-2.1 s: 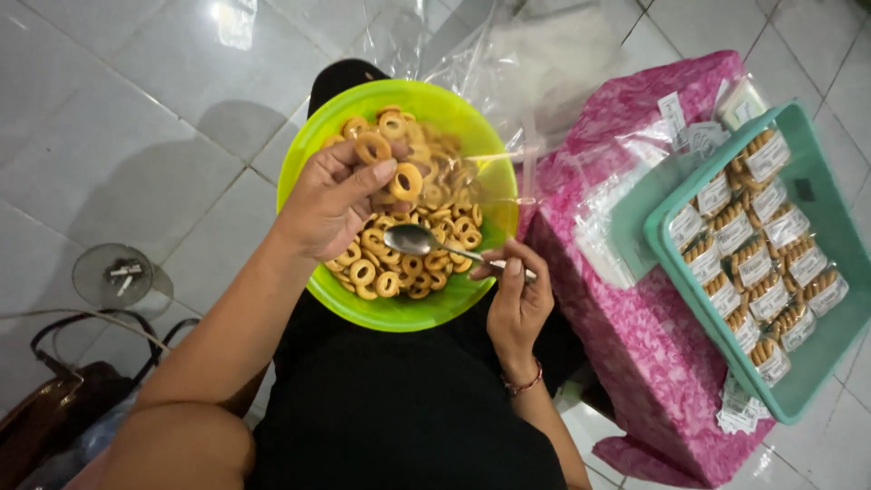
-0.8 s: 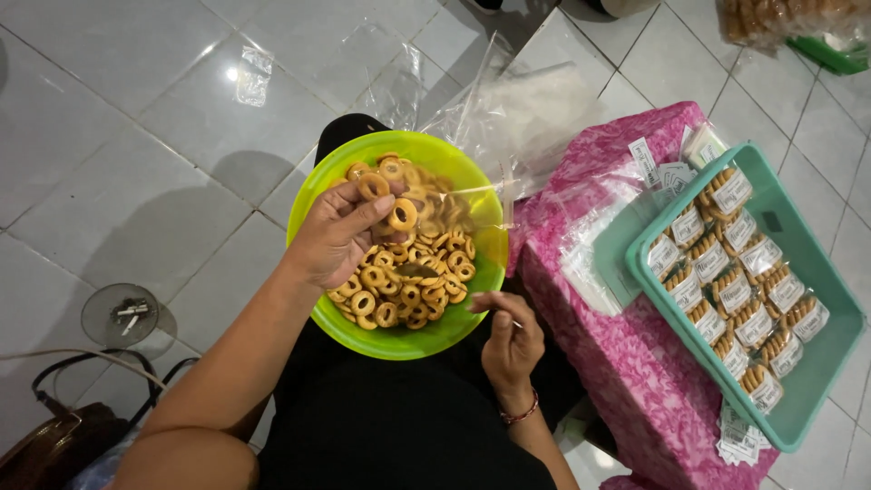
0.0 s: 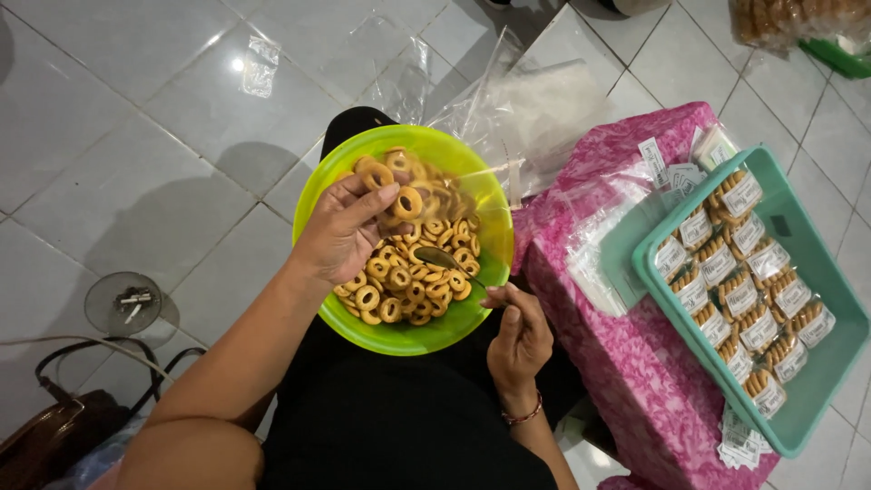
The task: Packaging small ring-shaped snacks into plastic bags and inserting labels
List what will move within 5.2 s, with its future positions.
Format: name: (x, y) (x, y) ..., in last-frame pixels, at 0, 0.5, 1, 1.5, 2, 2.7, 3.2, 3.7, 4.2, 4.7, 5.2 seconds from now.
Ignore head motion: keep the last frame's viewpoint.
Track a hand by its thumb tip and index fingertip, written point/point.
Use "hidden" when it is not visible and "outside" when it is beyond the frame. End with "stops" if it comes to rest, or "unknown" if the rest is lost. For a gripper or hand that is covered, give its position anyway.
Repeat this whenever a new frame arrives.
metal spoon: (470, 278) (494, 256) (475, 266) (458, 291) (467, 283) (484, 276) (468, 271) (467, 271) (595, 286) (552, 275) (546, 289)
small clear plastic bag of ring snacks: (422, 195) (423, 197) (424, 195) (424, 195) (422, 194) (418, 190) (418, 192) (415, 188) (411, 206) (470, 245) (488, 264)
ring-shaped snack: hidden hidden hidden hidden hidden hidden hidden (414, 253) (520, 233) (473, 234) (482, 257)
left hand: (389, 189)/(396, 183) (388, 191)/(398, 182) (389, 189)/(399, 180) (391, 189)/(400, 180) (390, 190)/(397, 182) (384, 188)/(394, 179) (385, 190)/(395, 178) (385, 187)/(392, 179) (377, 207)/(381, 196) (440, 259)/(451, 221) (462, 287)/(469, 265)
right hand: (516, 307)/(507, 282) (523, 293)/(519, 263) (490, 297)/(487, 264) (508, 318)/(496, 286) (515, 311)/(503, 281) (540, 313)/(539, 279) (503, 288)/(501, 258) (520, 279)/(509, 259) (685, 325)/(674, 296) (622, 298)/(614, 274) (622, 327)/(611, 300)

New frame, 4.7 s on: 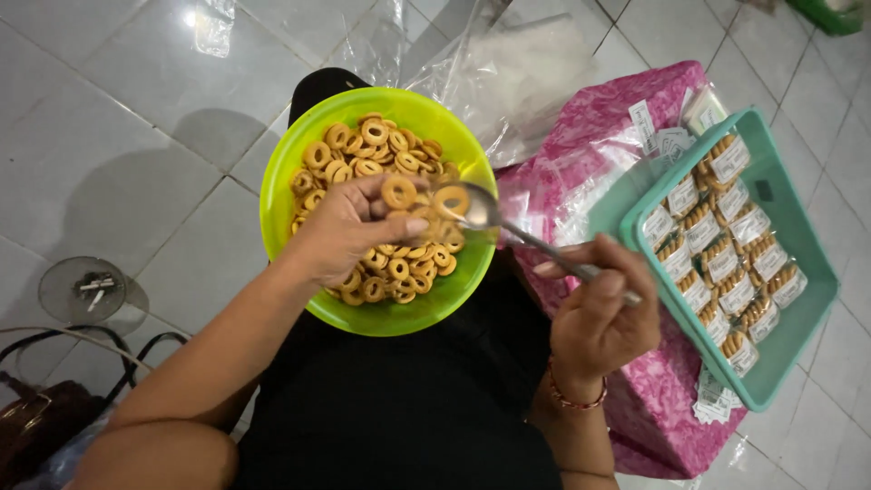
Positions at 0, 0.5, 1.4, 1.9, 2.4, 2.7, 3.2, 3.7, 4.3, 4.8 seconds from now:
metal spoon: (536, 244) (530, 260) (575, 271) (603, 278) (576, 265) (572, 259) (560, 258) (566, 253) (564, 251) (567, 237)
small clear plastic bag of ring snacks: (449, 212) (469, 232) (483, 260) (487, 252) (500, 253) (490, 243) (484, 237) (478, 226) (482, 234) (474, 230)
ring-shaped snack: (450, 201) (461, 227) (471, 261) (470, 256) (481, 265) hidden hidden hidden hidden hidden
left hand: (416, 229)/(428, 186) (441, 258)/(448, 234) (449, 284)/(472, 248) (453, 280)/(471, 242) (464, 285)/(483, 245) (466, 275)/(472, 234) (447, 252)/(465, 226) (449, 233)/(458, 209) (449, 238)/(455, 214) (443, 227)/(456, 225)
right hand: (610, 267)/(602, 242) (609, 299)/(598, 269) (731, 361)/(692, 325) (764, 347)/(753, 303) (722, 329)/(707, 296) (711, 323)/(690, 294) (702, 318)/(673, 288) (696, 311)/(669, 281) (703, 311)/(673, 278) (682, 300)/(658, 262)

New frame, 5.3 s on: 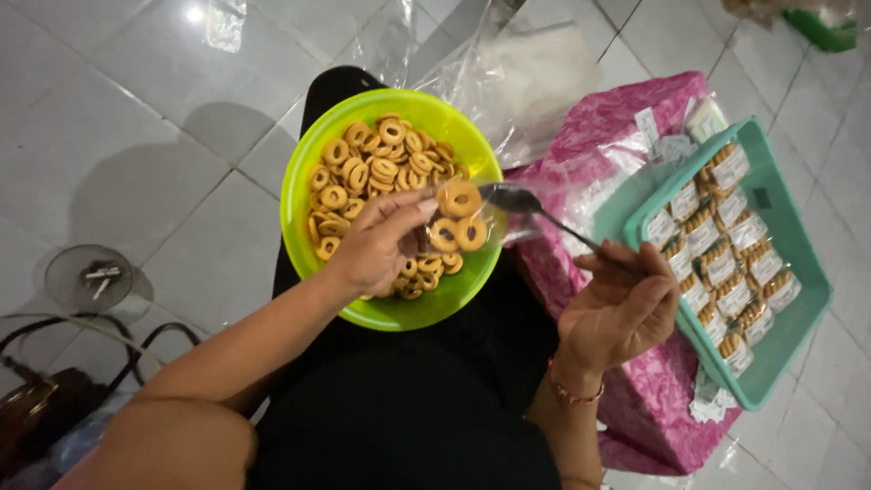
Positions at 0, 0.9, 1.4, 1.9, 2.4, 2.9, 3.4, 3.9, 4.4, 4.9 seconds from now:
metal spoon: (566, 230) (548, 231) (567, 232) (575, 251) (561, 259) (580, 241) (572, 258) (561, 250) (656, 262) (474, 249)
small clear plastic bag of ring snacks: (479, 215) (469, 214) (470, 216) (460, 217) (472, 217) (488, 221) (488, 220) (488, 226) (451, 204) (389, 161)
left hand: (438, 202)/(455, 191) (436, 197)/(451, 186) (428, 203)/(443, 192) (439, 207)/(454, 195) (440, 205)/(460, 192) (448, 210)/(463, 199) (461, 224)/(471, 194) (458, 226)/(465, 217) (421, 209)/(429, 190) (354, 162)/(362, 135)
right hand: (672, 289)/(654, 250) (657, 283)/(641, 245) (686, 275)/(672, 239) (706, 327)/(681, 282) (685, 371)/(649, 301) (686, 365)/(673, 322) (686, 355)/(663, 316) (669, 355)/(652, 321) (730, 403)/(750, 351) (530, 269)/(530, 242)

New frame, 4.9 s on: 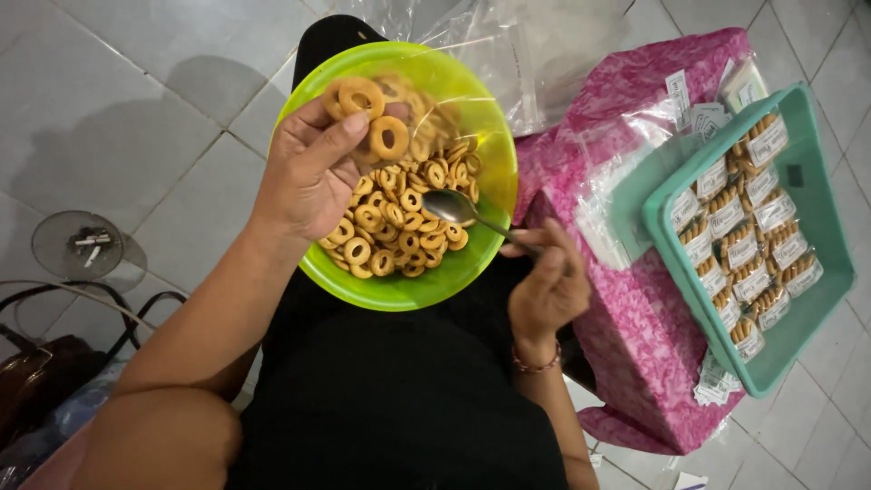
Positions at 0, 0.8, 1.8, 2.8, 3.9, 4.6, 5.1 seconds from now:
metal spoon: (490, 226) (461, 222) (566, 258) (574, 250) (494, 232) (486, 228) (520, 246)
small clear plastic bag of ring snacks: (399, 125) (411, 128) (428, 142) (474, 205) (432, 143) (424, 127) (425, 133)
ring-shaped snack: hidden hidden (502, 217) (477, 221) (432, 162) (421, 145) (421, 155)
ring-shaped snack: hidden hidden hidden hidden (441, 209) (433, 205) (466, 209)
left hand: (359, 126)/(369, 94) (377, 133)/(385, 109) (392, 137)/(396, 124) (449, 206)/(457, 184) (390, 150)/(397, 130) (379, 133)/(391, 108) (386, 136)/(384, 126)
right hand: (550, 250)/(553, 221) (518, 233)/(510, 212) (683, 304)/(663, 276) (696, 336)/(683, 289) (547, 226)/(542, 207) (544, 242)/(527, 230) (611, 275)/(586, 267)

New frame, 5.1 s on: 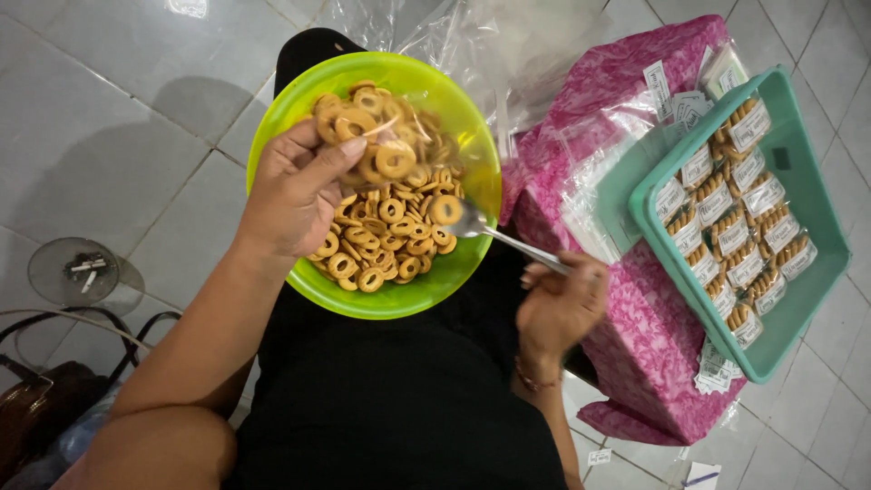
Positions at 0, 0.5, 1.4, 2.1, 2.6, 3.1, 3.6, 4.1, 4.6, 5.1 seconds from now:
metal spoon: (506, 241) (626, 258) (597, 289) (624, 295) (601, 269) (586, 264) (716, 232) (497, 240) (450, 221) (440, 232)
small clear plastic bag of ring snacks: (396, 137) (437, 187) (500, 281) (504, 284) (494, 262) (484, 253) (458, 218) (358, 126) (369, 131) (373, 132)
ring-shaped snack: (395, 159) (428, 204) hidden hidden hidden hidden hidden hidden hidden hidden
ring-shaped snack: (445, 210) (565, 212) (484, 273) (478, 275) (464, 256) (458, 248) (427, 217) (333, 127) (341, 131) (347, 132)
left hand: (357, 144)/(355, 134) (392, 192)/(405, 176) (455, 300)/(476, 242) (465, 309)/(489, 265) (468, 286)/(480, 253) (460, 278)/(469, 240) (436, 250)/(441, 216) (351, 157)/(335, 119) (360, 162)/(349, 124) (373, 156)/(354, 127)
right hand: (599, 264)/(574, 257) (743, 338)/(707, 323) (713, 289)/(688, 295) (798, 316)/(768, 326) (738, 341)/(708, 304) (708, 331)/(677, 303) (863, 347)/(840, 292) (572, 253)/(552, 248) (494, 230)/(487, 223) (508, 232)/(482, 237)

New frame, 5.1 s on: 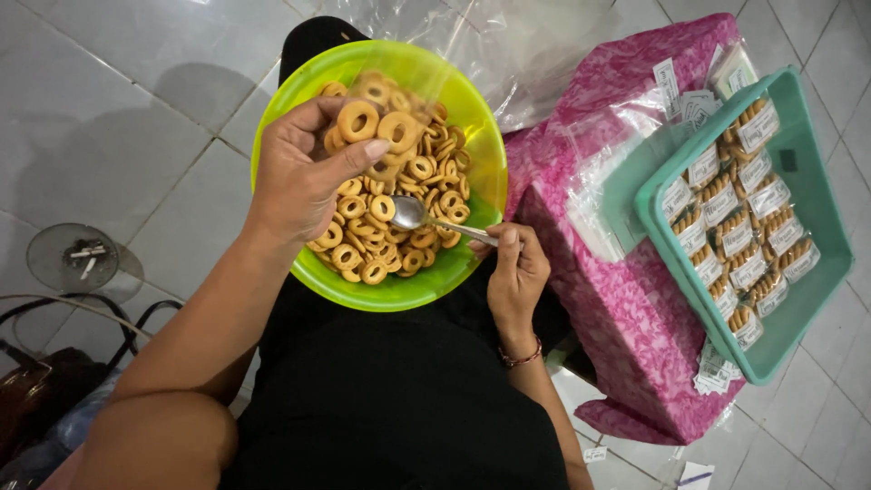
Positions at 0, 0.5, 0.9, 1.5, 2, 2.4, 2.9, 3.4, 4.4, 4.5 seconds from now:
metal spoon: (446, 226) (438, 225) (469, 239) (617, 226) (600, 239) (589, 247) (551, 268) (569, 307) (646, 257) (550, 241)
small clear plastic bag of ring snacks: (384, 122) (379, 124) (407, 141) (440, 199) (461, 241) (460, 251) (476, 272) (480, 291) (400, 170) (382, 148)
ring-shaped snack: (358, 121) (354, 127) (381, 148) hidden hidden hidden hidden hidden hidden hidden
ring-shaped snack: (382, 208) (378, 203) (410, 222) (576, 178) (561, 215) (554, 237) (465, 276) (467, 301) (405, 191) (387, 167)
left hand: (383, 146)/(365, 117) (379, 141)/(365, 113) (405, 163)/(404, 135) (421, 228)/(428, 206) (450, 274)/(458, 256) (447, 283)/(459, 256) (452, 296)/(470, 275) (445, 319)/(464, 299) (390, 199)/(400, 174) (375, 170)/(379, 145)
right hand: (514, 227)/(487, 232) (485, 235)/(475, 231) (549, 242)/(520, 243) (749, 271)/(709, 263) (709, 254)/(668, 248) (698, 246)/(656, 244) (617, 332)/(588, 299) (677, 370)/(643, 341) (761, 307)/(731, 297) (658, 277)/(635, 277)

